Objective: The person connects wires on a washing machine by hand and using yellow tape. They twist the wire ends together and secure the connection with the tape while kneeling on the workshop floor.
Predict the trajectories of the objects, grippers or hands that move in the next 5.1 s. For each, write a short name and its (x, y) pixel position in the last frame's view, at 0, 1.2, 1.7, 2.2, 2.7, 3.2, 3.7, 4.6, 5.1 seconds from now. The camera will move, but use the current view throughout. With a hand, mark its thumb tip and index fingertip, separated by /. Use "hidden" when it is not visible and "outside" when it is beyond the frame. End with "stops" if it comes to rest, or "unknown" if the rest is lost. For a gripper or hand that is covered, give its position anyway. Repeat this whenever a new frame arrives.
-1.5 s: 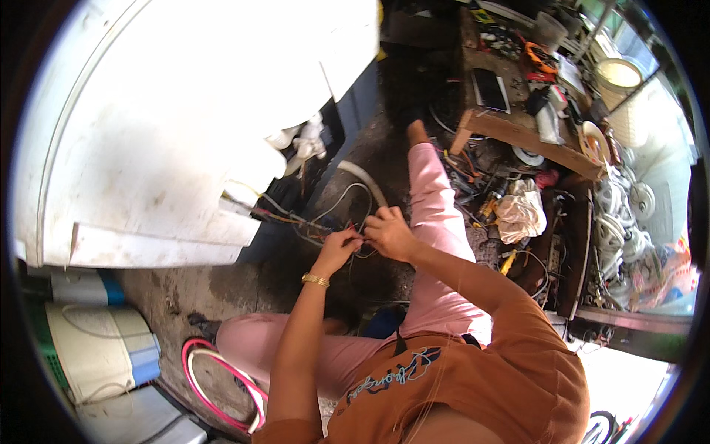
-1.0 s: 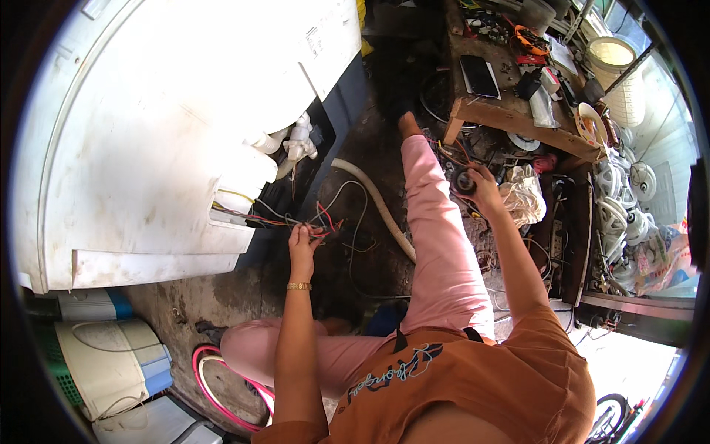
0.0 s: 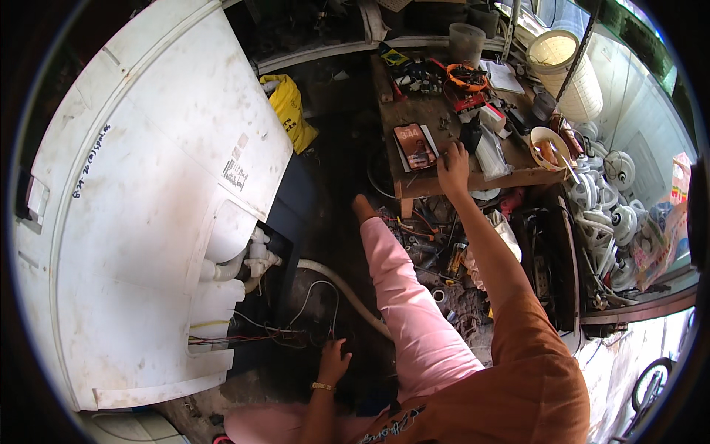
yellow tape strip: (210, 323) (210, 323) (226, 297) (226, 293) (222, 311) (224, 314) (225, 312) (235, 304) (234, 314)
left hand: (350, 355)/(344, 341) (245, 311)/(234, 324) (261, 296)/(268, 296) (256, 293)/(256, 291) (258, 304)/(256, 304) (262, 318)/(260, 317) (264, 315)/(263, 316) (277, 307)/(275, 307) (283, 318)/(281, 319)
right hand: (439, 157)/(442, 149) (319, 300)/(317, 296) (276, 306)/(274, 302) (371, 278)/(369, 273) (499, 139)/(494, 135) (479, 122)/(479, 121) (480, 119)/(479, 120) (529, 72)/(527, 69) (397, 151)/(418, 128)

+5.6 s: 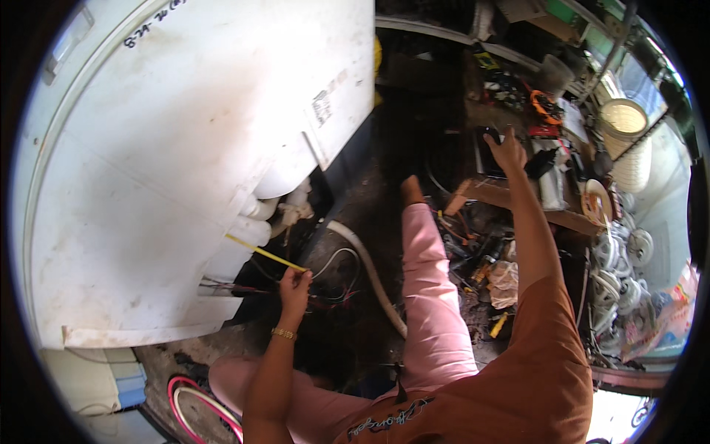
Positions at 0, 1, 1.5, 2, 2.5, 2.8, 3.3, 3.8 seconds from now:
right hand: (488, 138)/(509, 127) (502, 161)/(498, 155) (497, 151)/(492, 143) (498, 153)/(494, 147) (505, 154)/(501, 149) (501, 159)/(498, 150) (361, 247)/(365, 245) (326, 271)/(331, 268)

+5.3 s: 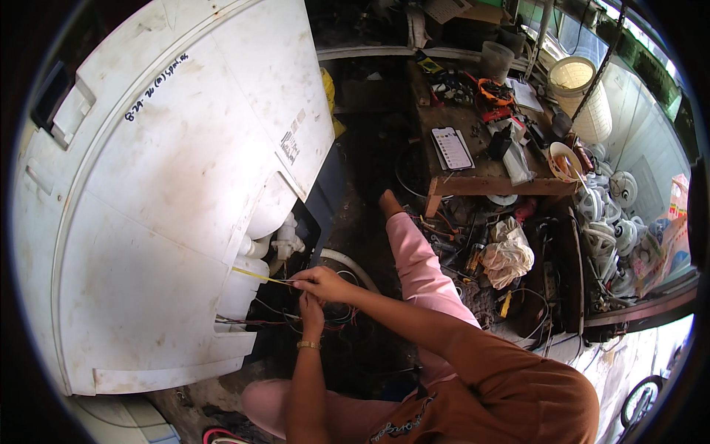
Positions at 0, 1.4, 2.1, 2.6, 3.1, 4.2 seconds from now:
white cable tie: (291, 282) (320, 272) (333, 236) (306, 226) (302, 221) (302, 228)
left hand: (308, 284)/(320, 290) (287, 282)/(286, 278) (279, 277)/(277, 277) (280, 275)/(278, 274) stops
right hand: (297, 285)/(293, 280) (328, 271)/(331, 265) (303, 256)/(305, 255) (289, 255)/(290, 255) (286, 253)/(288, 253) (287, 259)/(288, 257)

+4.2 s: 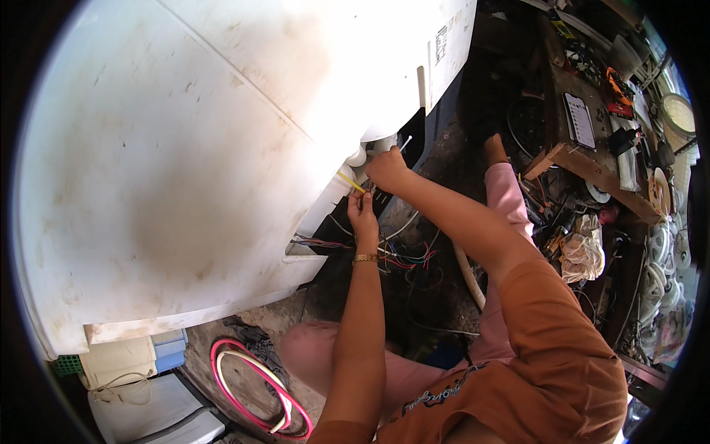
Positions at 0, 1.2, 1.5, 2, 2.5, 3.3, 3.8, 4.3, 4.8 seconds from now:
yellow tape strip: (352, 182) (345, 181) (339, 184) (335, 188) (340, 185) (345, 179) (353, 180) stops
white cable tie: (404, 145) (419, 189) (418, 192) hidden hidden hidden (383, 188) (380, 191) (381, 184)
left hand: (367, 192)/(367, 190) (363, 193)/(364, 190) (359, 192)/(361, 188) (357, 190)/(364, 191) (364, 189)/(372, 191) (367, 187)/(369, 183) (383, 191)/(382, 192) (378, 191)/(379, 192) (374, 184)/(371, 181)
right hand: (377, 175)/(378, 174) (376, 196)/(375, 192) (372, 194)/(371, 193) (371, 190)/(368, 193) (369, 190)/(364, 195) (370, 184)/(368, 189) (386, 182)/(385, 181) (388, 191)/(388, 192) (383, 180)/(388, 186)

